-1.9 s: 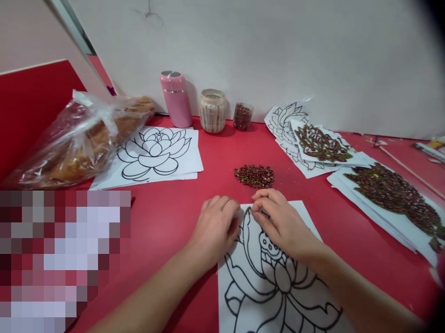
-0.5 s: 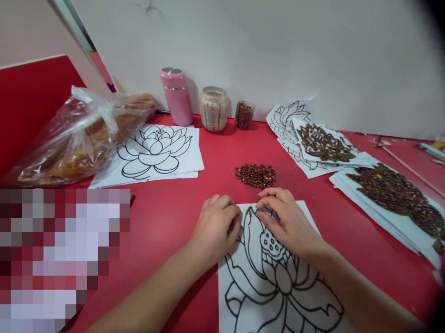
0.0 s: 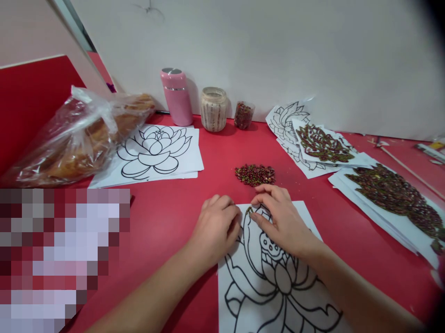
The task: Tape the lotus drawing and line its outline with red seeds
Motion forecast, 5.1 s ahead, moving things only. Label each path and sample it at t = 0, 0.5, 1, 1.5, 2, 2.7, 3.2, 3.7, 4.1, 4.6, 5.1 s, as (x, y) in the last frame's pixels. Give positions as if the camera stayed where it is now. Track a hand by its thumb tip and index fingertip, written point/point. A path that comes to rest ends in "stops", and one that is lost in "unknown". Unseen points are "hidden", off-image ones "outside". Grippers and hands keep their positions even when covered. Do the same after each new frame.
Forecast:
small red seed: hidden hidden hidden hidden hidden (257, 178) (253, 210) (250, 216) stops
right hand: (256, 213)/(254, 206) (254, 213)/(251, 205) (255, 211)/(253, 203) (267, 183)/(264, 185) (259, 185)/(257, 186) (261, 178)/(260, 182) (259, 212)/(257, 216) (255, 218)/(252, 221) (256, 217)/(252, 221) (258, 219)/(259, 218) (256, 215)/(256, 216)

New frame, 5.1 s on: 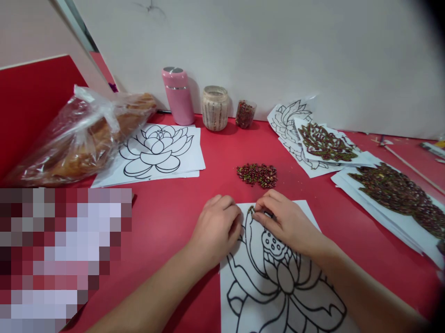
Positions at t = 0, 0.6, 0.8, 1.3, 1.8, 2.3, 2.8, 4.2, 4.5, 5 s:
small red seed: hidden hidden hidden hidden (263, 183) (271, 177) (248, 212) stops
right hand: (258, 214)/(258, 215) (266, 205)/(265, 207) (283, 185)/(281, 186) (271, 186)/(269, 185) (267, 185)/(265, 187) (273, 181)/(272, 183) (253, 212)/(251, 217) stops

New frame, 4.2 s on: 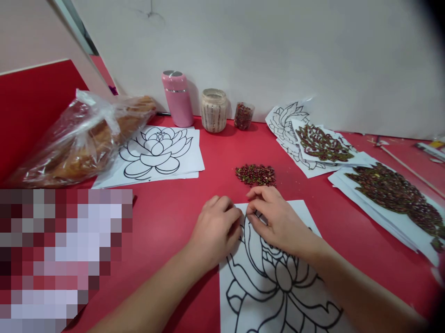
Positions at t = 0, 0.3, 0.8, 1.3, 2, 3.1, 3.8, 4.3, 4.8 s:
right hand: (254, 214)/(250, 216) (251, 213)/(246, 216) (252, 214)/(248, 216) (253, 209)/(251, 212) (252, 212)/(249, 209) (268, 217)/(243, 214) (268, 214)/(249, 212) (268, 219)/(250, 219) (263, 218)/(252, 221)

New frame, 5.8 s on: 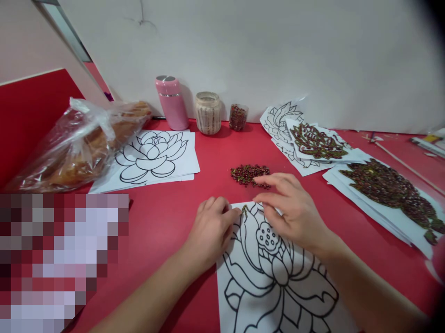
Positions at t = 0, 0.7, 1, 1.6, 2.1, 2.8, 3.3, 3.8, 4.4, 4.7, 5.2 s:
small red seed: hidden hidden hidden hidden (252, 182) (255, 199) (246, 219) (241, 216) (239, 216) (244, 207) (239, 217)
left hand: (227, 222)/(241, 217) (225, 217)/(236, 216) (225, 216)/(237, 214) (222, 217)/(237, 214) (223, 219)/(237, 217) (232, 215)/(237, 214) (244, 222)/(247, 229) (242, 219)/(243, 229) (239, 217)/(243, 231) (236, 220)/(243, 219) (230, 223)/(236, 223)
right hand: (268, 204)/(255, 200) (297, 224)/(286, 207) (302, 225)/(290, 210) (263, 183)/(258, 185) (256, 182)/(256, 186) (258, 200)/(255, 207) (250, 221)/(246, 224) (250, 221)/(239, 217) (245, 220)/(239, 216) (251, 211)/(246, 209) (246, 218)/(239, 219)

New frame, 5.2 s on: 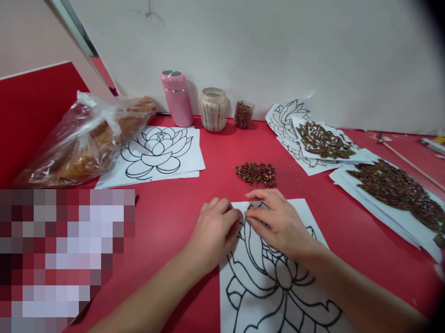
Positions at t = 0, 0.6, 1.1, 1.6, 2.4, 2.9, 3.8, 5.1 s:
right hand: (252, 216)/(245, 217) (253, 217)/(245, 216) (258, 212)/(249, 207) (250, 214)/(245, 203) (268, 200)/(264, 198) (257, 218)/(251, 219) (258, 217)/(252, 215) (251, 215)/(248, 217)

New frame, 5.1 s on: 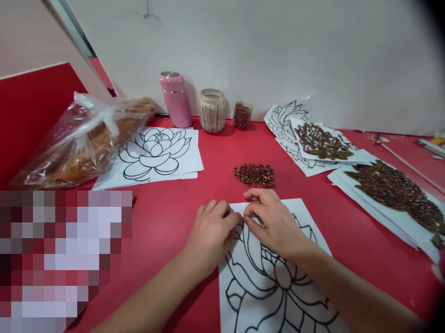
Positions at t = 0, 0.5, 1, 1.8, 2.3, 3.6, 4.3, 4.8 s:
right hand: (250, 216)/(246, 219) (252, 215)/(249, 218) (249, 215)/(246, 217) (249, 212)/(253, 202) (274, 188)/(271, 188) (256, 214)/(244, 203) stops

